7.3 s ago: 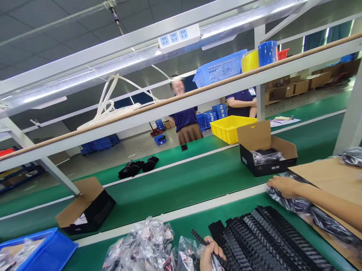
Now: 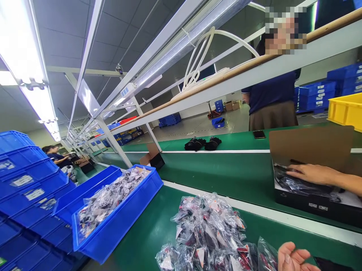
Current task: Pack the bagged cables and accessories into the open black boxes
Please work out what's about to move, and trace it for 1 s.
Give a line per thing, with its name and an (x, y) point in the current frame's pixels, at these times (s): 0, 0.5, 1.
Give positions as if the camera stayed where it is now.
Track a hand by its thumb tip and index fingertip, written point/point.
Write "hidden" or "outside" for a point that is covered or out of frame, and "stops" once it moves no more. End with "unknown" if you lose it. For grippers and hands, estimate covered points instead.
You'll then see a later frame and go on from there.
bagged black cable: (303, 183) (320, 185) (361, 192)
right hand: (290, 171)/(287, 171) (315, 176)/(304, 181) (293, 220)/(282, 213)

